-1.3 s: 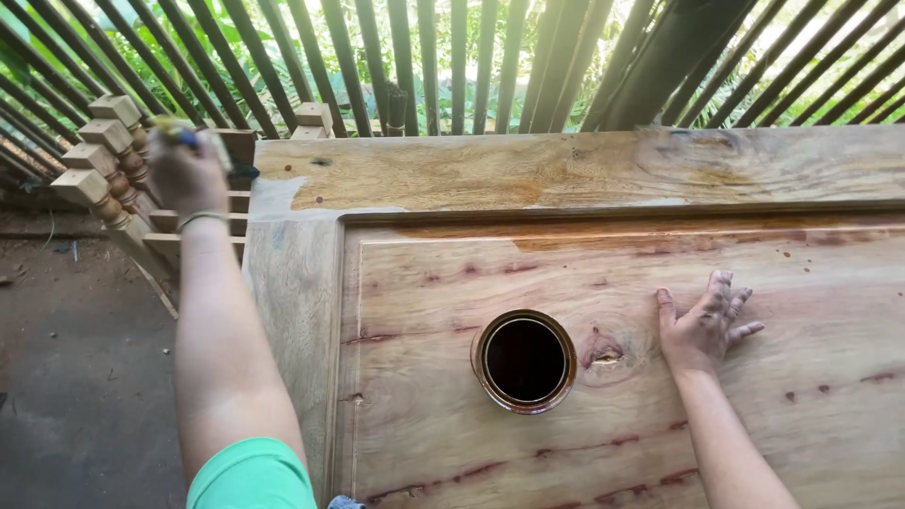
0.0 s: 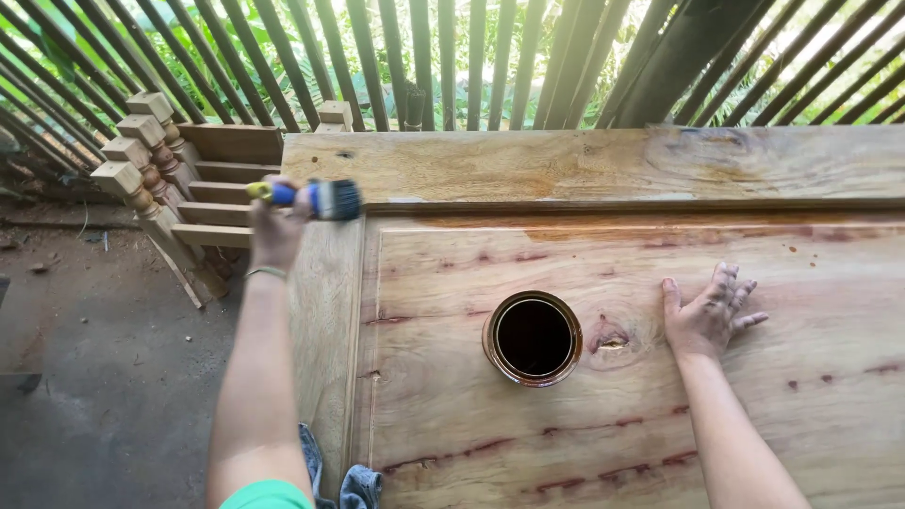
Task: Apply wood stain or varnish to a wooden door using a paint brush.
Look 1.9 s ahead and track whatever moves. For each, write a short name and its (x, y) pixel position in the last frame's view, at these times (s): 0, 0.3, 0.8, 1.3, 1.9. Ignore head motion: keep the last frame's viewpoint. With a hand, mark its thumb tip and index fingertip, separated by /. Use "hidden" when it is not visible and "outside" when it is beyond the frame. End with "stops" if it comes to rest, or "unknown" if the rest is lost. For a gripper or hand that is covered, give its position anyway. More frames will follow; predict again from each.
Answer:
blue and yellow paint brush: (308, 198) (308, 192) (564, 118) (436, 103) (539, 185)
left hand: (309, 193)/(301, 193) (321, 196)/(316, 175) (577, 108)/(570, 101) (442, 119)/(446, 103) (546, 178)/(540, 170)

